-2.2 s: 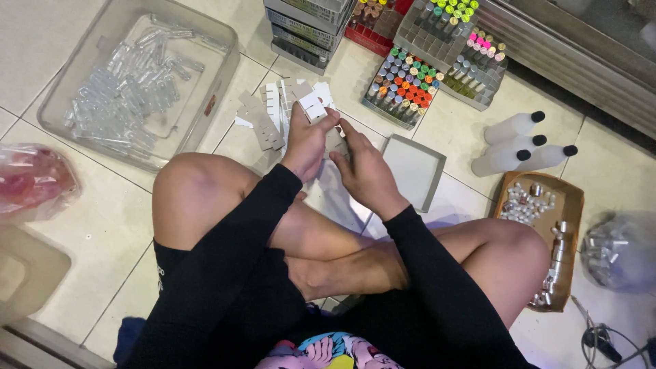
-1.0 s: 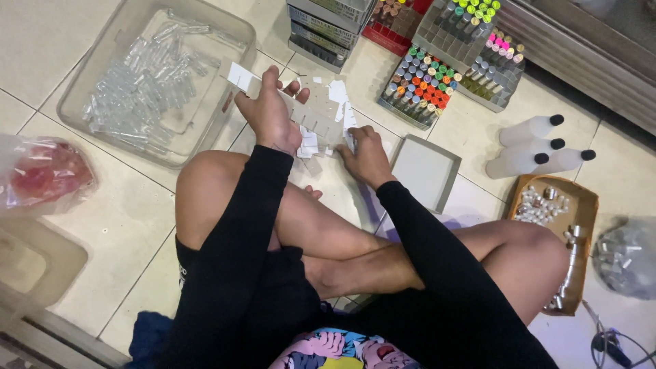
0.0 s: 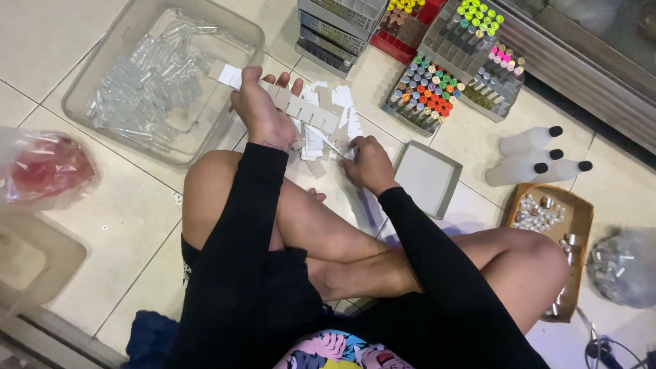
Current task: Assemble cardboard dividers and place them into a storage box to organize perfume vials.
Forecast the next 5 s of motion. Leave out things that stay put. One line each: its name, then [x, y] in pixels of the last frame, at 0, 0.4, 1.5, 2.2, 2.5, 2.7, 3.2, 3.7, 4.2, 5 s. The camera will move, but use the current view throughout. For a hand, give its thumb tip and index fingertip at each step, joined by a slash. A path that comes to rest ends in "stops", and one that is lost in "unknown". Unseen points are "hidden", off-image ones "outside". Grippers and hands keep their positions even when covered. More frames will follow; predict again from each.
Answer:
bunch of slotted cardboard strips: [279, 99] [283, 106] [351, 148] [349, 153] [353, 157] [352, 158] [353, 154] [353, 151] [345, 147] [337, 125]
white slotted cardboard strip: [326, 140] [326, 141] [402, 110] [398, 126] [393, 158] [392, 158] [370, 108] stops
grey and white slotted cardboard strip: hidden hidden [387, 135] [385, 137] [382, 143] [381, 144] [390, 132] [400, 123] [373, 159] [397, 139]
left hand: [259, 73]/[253, 77] [264, 80]/[261, 83] [382, 138]/[374, 131] [377, 151]/[371, 143] [382, 161]/[376, 153] [381, 162]/[374, 154] [378, 148]/[374, 149] [378, 146]/[373, 148] [371, 140]/[365, 142] [351, 104]/[351, 105]
right hand: [341, 162]/[349, 150] [342, 155]/[350, 147] [390, 146]/[390, 143] [385, 146]/[385, 145] [382, 142]/[386, 144] [384, 142]/[387, 146] [387, 139]/[397, 134] [400, 132]/[396, 135] [372, 169]/[377, 154] [403, 129]/[424, 101]

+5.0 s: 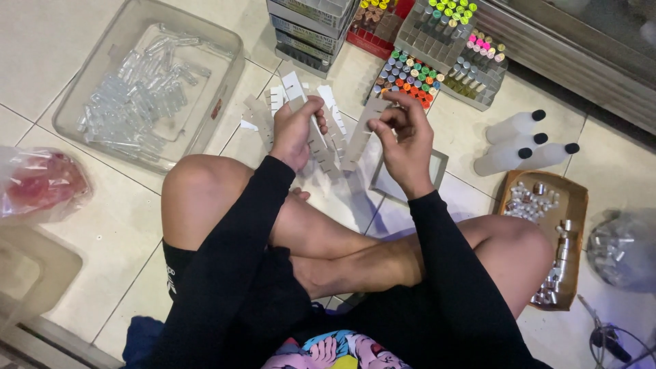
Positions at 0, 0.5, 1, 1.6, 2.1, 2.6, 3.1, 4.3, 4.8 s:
bunch of slotted cardboard strips: [310, 123] [306, 119] [318, 128] [324, 131] [324, 131] [320, 131] [322, 126] [329, 144] [250, 159]
grey and white slotted cardboard strip: [364, 131] [371, 126] [345, 159] [348, 155] [343, 152] [335, 145] [333, 133] hidden hidden
left hand: [320, 101]/[321, 102] [312, 97]/[314, 101] [324, 105]/[326, 110] [325, 109]/[329, 113] [328, 110]/[331, 111] [324, 107]/[327, 109] [326, 105]/[328, 106] [348, 139]/[336, 126] [260, 146]/[245, 142]
right hand: [369, 121]/[386, 91] [379, 119]/[362, 111] [338, 141]/[336, 137] [342, 139]/[346, 127] [336, 140]/[344, 128] [340, 141]/[341, 133] [334, 146]/[331, 137] [345, 164]/[349, 154] [335, 190]/[349, 181]

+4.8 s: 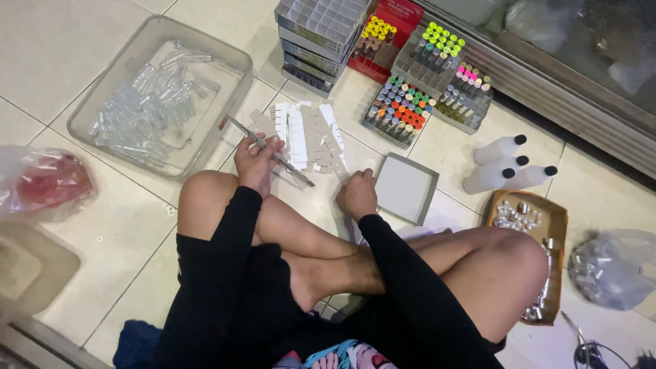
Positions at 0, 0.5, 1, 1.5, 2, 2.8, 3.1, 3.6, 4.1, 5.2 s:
bunch of slotted cardboard strips: [269, 151] [268, 146] [253, 139] [275, 149] [308, 164] [291, 157] [295, 158] [335, 163] [352, 167] [362, 178]
slotted cardboard divider strip: hidden hidden hidden hidden hidden hidden hidden hidden [324, 135] [351, 166]
left hand: [279, 138]/[265, 135] [270, 131]/[260, 129] [250, 123]/[242, 124] [276, 133]/[270, 129] [320, 154]/[313, 150] [297, 143]/[289, 143] [304, 143]/[296, 143] [342, 166]/[338, 161] [322, 149]/[330, 129] [338, 156]/[339, 149]
right hand: [343, 187]/[357, 180] [352, 162]/[358, 164] [309, 193]/[326, 162] [313, 169]/[330, 150] [348, 188]/[348, 184] [327, 145]/[333, 135] [325, 129]/[334, 121] [340, 184]/[343, 185] [357, 190]/[360, 190] [368, 199]/[375, 189]

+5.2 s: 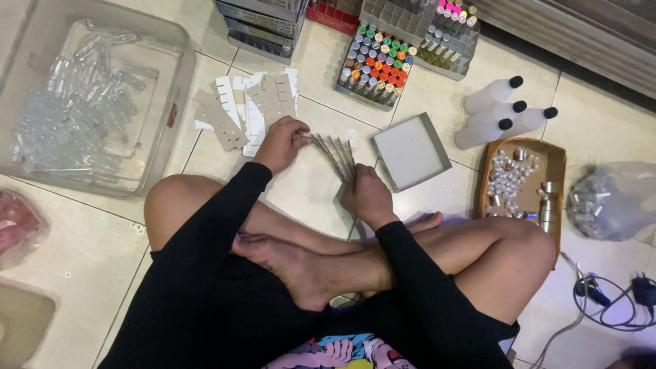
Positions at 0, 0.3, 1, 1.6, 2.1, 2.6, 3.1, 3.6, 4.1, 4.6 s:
slotted cardboard divider strip: [326, 149] [330, 150] [332, 138] stops
left hand: [309, 139]/[309, 131] [309, 142]/[309, 131] [310, 142]/[305, 131] [314, 150]/[307, 132] [314, 151]/[306, 132] [315, 151]/[307, 133] [315, 151]/[307, 132] [316, 153]/[309, 133] [316, 155]/[309, 132] [309, 155]/[311, 128]
right hand: [351, 185]/[357, 170] [350, 197]/[364, 163] [353, 185]/[356, 152] [353, 166]/[358, 166] [347, 164]/[352, 162] [333, 163]/[340, 165] [342, 164]/[348, 160] [338, 166]/[343, 166] [332, 170]/[338, 168] [333, 171]/[339, 168]

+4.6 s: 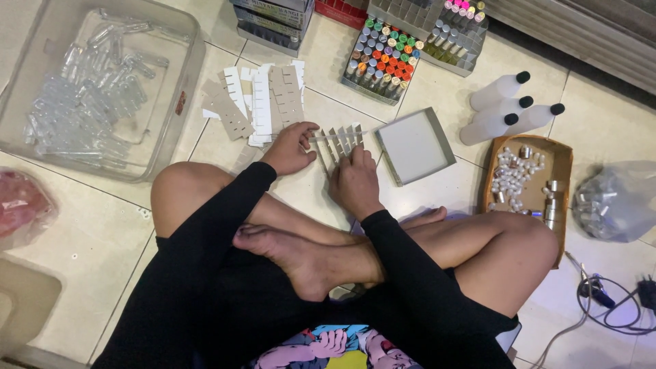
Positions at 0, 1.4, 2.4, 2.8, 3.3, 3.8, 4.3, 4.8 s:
bunch of slotted cardboard strips: [342, 151] [346, 167] stops
slotted cardboard divider strip: hidden [297, 126] [339, 142] [344, 137] [334, 126] [336, 142] [344, 143] [342, 144]
left hand: [315, 154]/[318, 128] [250, 122]/[244, 109] [327, 142]/[328, 135] [351, 143]/[344, 145] [342, 131]/[334, 128] [303, 146]/[304, 139] [316, 143]/[319, 141] [315, 143]/[320, 140]
right hand: [338, 172]/[344, 168] [292, 123]/[311, 118] [352, 138]/[344, 132] [355, 145]/[359, 136] [364, 143]/[362, 134] [371, 140]/[366, 139] [376, 144]/[370, 139] [375, 145]/[367, 140]

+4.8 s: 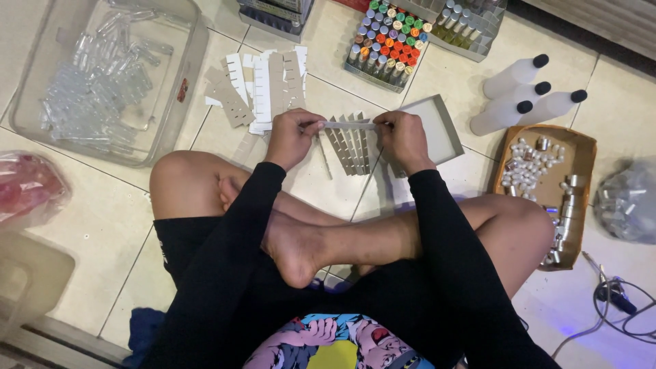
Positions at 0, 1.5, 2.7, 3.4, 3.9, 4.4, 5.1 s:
slotted cardboard divider strip: [348, 125] [344, 125] [344, 129] [344, 128] [344, 128] [344, 129] [334, 128]
left hand: [320, 123]/[325, 120] [317, 129]/[320, 125] [316, 132]/[317, 126] [316, 132]/[319, 127] [313, 134]/[318, 129] [315, 136]/[319, 131] [310, 138]/[314, 126]
right hand: [383, 127]/[375, 122] [378, 130]/[370, 128] [378, 129]/[371, 127] [380, 129]/[372, 127] [377, 129]/[370, 125] [377, 129]/[371, 127] [356, 132]/[356, 130]

